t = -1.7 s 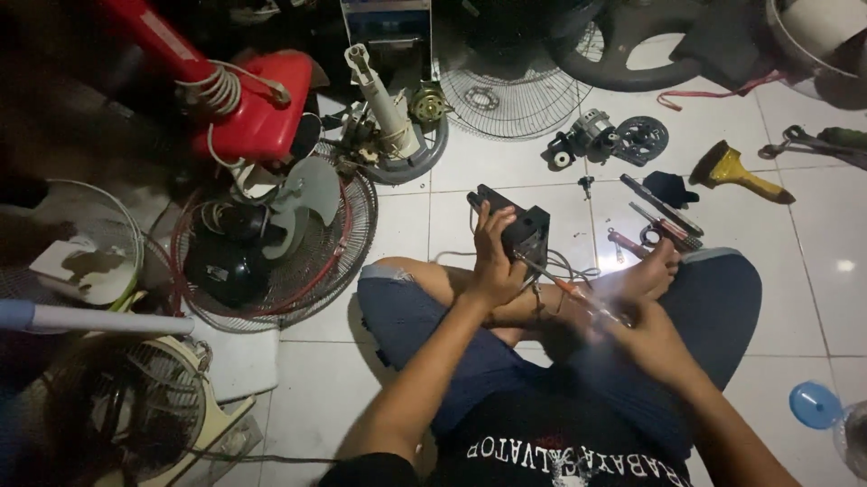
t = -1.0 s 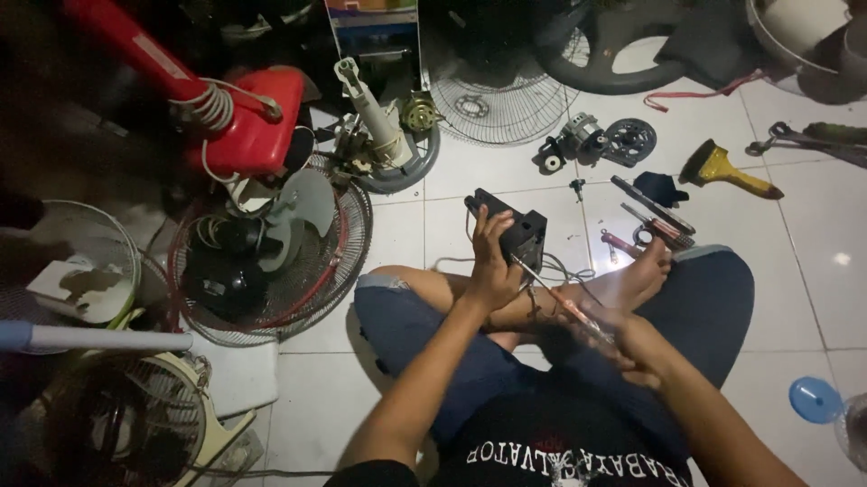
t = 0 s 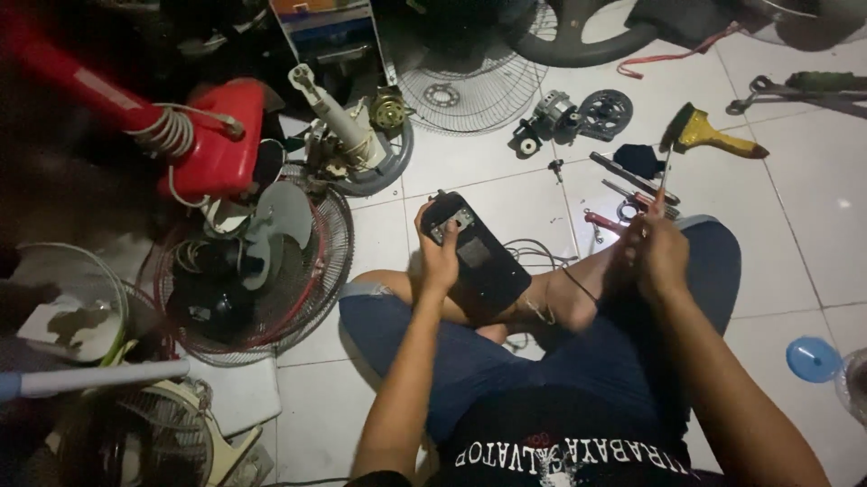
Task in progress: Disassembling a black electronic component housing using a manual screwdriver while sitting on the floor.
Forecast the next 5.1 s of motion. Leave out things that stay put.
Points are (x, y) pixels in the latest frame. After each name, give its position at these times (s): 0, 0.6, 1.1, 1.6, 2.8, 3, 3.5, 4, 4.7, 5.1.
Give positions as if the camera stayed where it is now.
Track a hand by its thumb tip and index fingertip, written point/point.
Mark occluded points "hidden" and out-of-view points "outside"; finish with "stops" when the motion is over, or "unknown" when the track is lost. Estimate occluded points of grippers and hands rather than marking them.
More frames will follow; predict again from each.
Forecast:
orange-handled screwdriver: (661, 196) (526, 191) (523, 191) (562, 194) (509, 181) (499, 186) (490, 195) (491, 191) (494, 191) (499, 201)
left hand: (454, 221)/(432, 205) (463, 230)/(439, 212) (474, 255)/(449, 225) (478, 254)/(458, 228) (479, 253)/(450, 222) (479, 255)/(450, 222) (473, 254)/(444, 221) (477, 256)/(449, 223) (480, 254)/(453, 222) (478, 261)/(447, 226)
right hand: (644, 213)/(631, 231) (533, 211)/(540, 204) (532, 207)/(536, 205) (526, 232)/(547, 218) (478, 209)/(494, 204) (481, 213)/(491, 206) (483, 211)/(492, 201) (482, 210)/(494, 201) (483, 208)/(492, 202) (481, 215)/(495, 207)

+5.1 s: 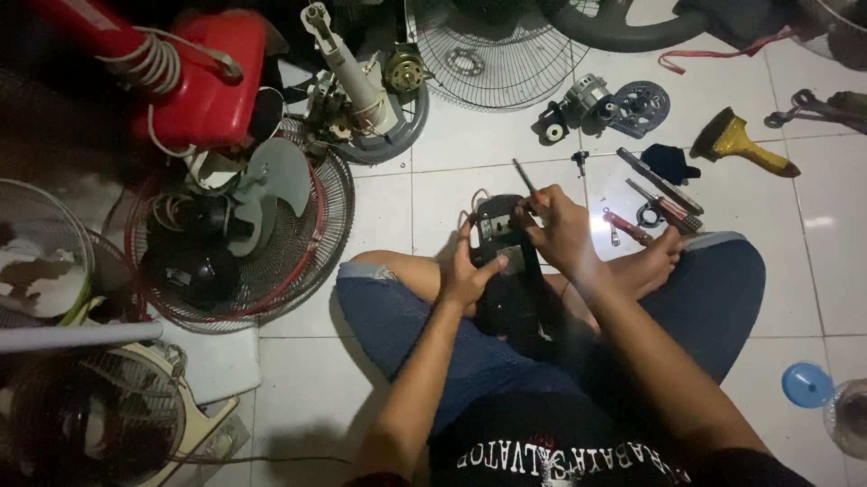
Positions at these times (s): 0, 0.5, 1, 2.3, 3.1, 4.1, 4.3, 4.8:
black plastic component housing: (507, 264) (510, 269) (513, 271) (516, 283) (513, 301) (506, 307) (508, 295) (513, 294)
orange-handled screwdriver: (536, 198) (578, 177) (572, 180) (565, 191) (570, 210) (626, 234) (617, 253) (576, 268)
left hand: (500, 258)/(468, 215) (505, 265)/(474, 216) (506, 268)/(477, 218) (518, 232)/(514, 229) (528, 237)/(530, 231) (520, 251)/(520, 242) (522, 249)/(522, 242) (532, 250)/(532, 245)
right hand: (514, 211)/(531, 205) (526, 216)/(552, 205) (524, 219)/(546, 209) (524, 225)/(546, 222) (542, 235)/(552, 235) (650, 240)/(637, 257) (649, 304)/(645, 271) (616, 295)/(604, 270)

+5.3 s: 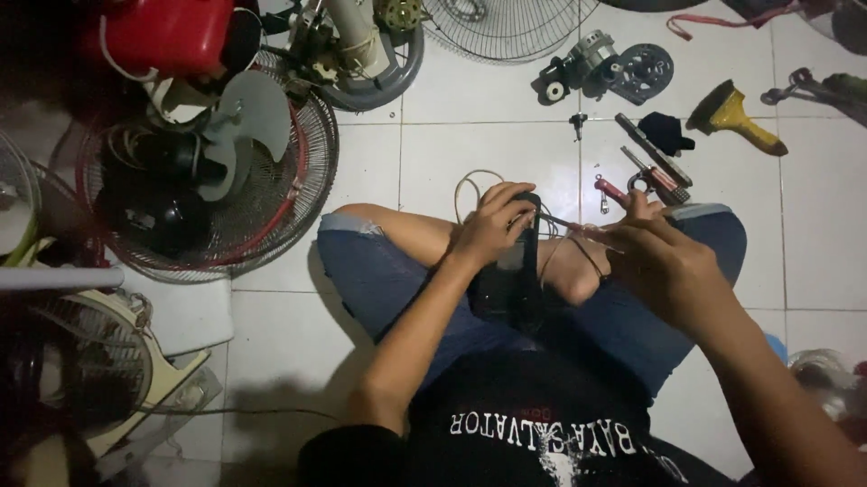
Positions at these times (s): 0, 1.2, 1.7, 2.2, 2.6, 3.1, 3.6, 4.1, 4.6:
black plastic component housing: (509, 264) (513, 277) (528, 287) (527, 283) (532, 283) (532, 280) (525, 285) (521, 287) (524, 279)
orange-handled screwdriver: (585, 231) (681, 190) (656, 157) (633, 165) (635, 169) (613, 186) (606, 193) (672, 148) (630, 175)
left hand: (530, 216)/(531, 210) (530, 221)/(533, 210) (543, 228)/(546, 221) (543, 226)/(548, 217) (544, 225)/(549, 218) (549, 223)/(551, 217) (540, 223)/(543, 221) stops
right hand: (608, 259)/(606, 232) (721, 214)/(716, 206) (686, 182)/(674, 174) (665, 183)/(656, 178) (664, 184)/(656, 179) (650, 188)/(632, 189) (630, 200)/(626, 198) (674, 179)/(681, 168) (625, 196)/(625, 191)

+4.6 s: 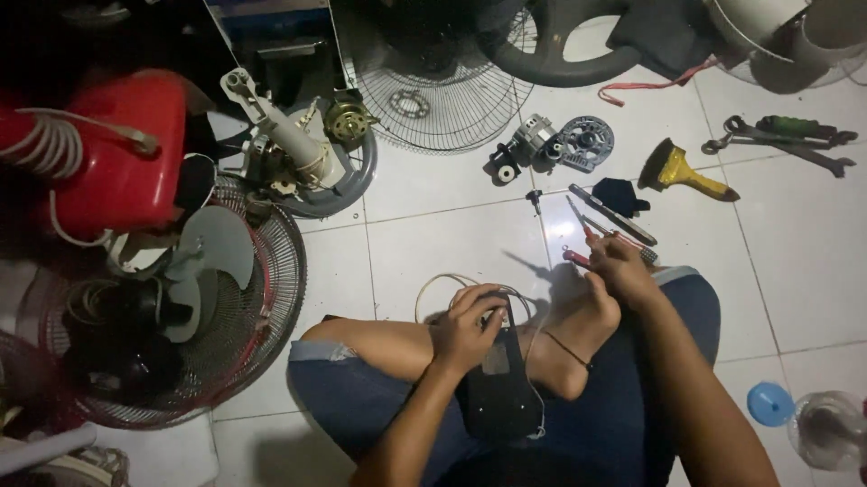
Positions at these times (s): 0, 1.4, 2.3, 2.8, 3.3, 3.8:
orange-handled screwdriver: (591, 237) (623, 190) (658, 231) (702, 234) (712, 224) (639, 197)
right hand: (588, 257)/(588, 251) (566, 226)/(574, 222) (564, 296)/(602, 282) (593, 298)/(635, 290) (581, 306)/(637, 287) (558, 249)/(599, 242)

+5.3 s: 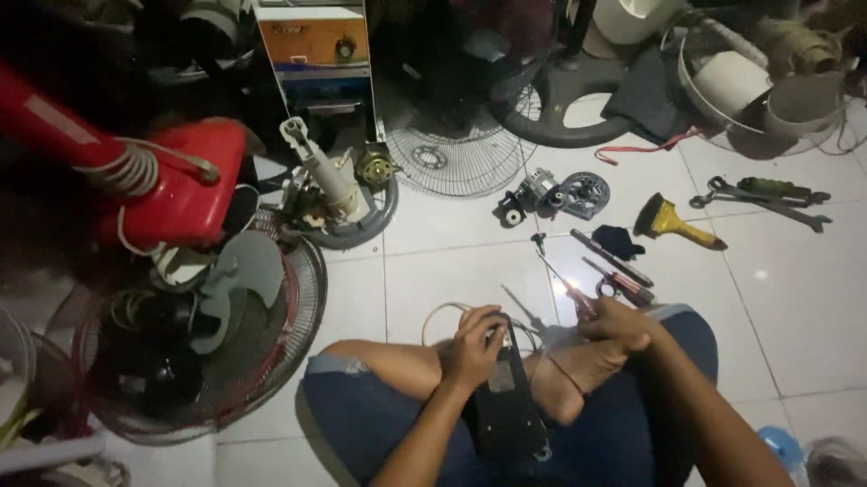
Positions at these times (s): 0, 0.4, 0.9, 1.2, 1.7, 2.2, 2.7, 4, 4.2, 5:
orange-handled screwdriver: (574, 294) (586, 291) (589, 286) (603, 284) (603, 282) (602, 282) stops
left hand: (505, 326)/(507, 324) (503, 326)/(506, 324) (503, 326)/(504, 324) (500, 326)/(501, 325) (496, 323)/(501, 320) (481, 311)/(484, 305) (490, 320)/(491, 312) (513, 321)/(516, 312) (521, 327)/(520, 315) (516, 334)/(511, 325)
right hand: (580, 333)/(588, 333) (582, 332)/(590, 335) (578, 324)/(591, 327) (587, 314)/(596, 322) (584, 311)/(595, 318) (593, 313)/(599, 323) (595, 312)/(600, 322) (588, 313)/(592, 322) stops

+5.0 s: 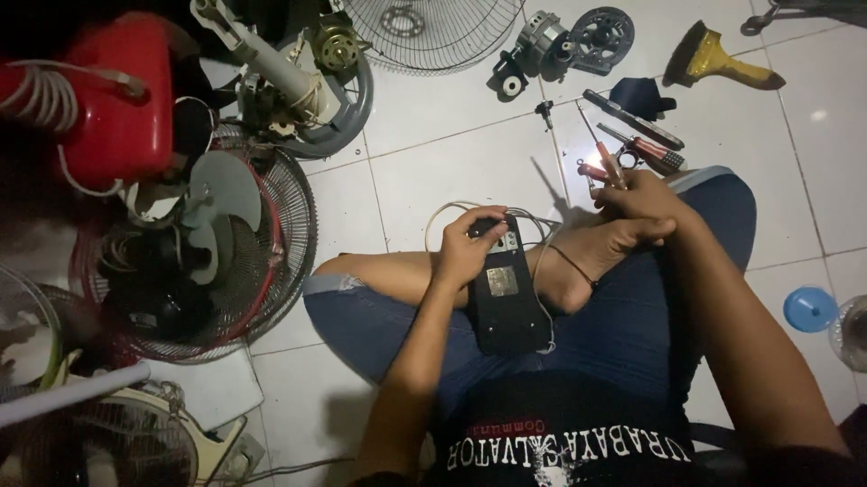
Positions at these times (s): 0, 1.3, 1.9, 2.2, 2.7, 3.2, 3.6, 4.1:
orange-handled screwdriver: (607, 158) (604, 155) (604, 157) (603, 158) (605, 155) (604, 155) (605, 153) (592, 180)
right hand: (595, 193)/(599, 204) (593, 192)/(599, 203) (592, 192)/(598, 202) (590, 193)/(596, 202) (593, 191)/(599, 201) (595, 191)/(600, 200) (595, 189)/(601, 198) (574, 197)/(584, 203)

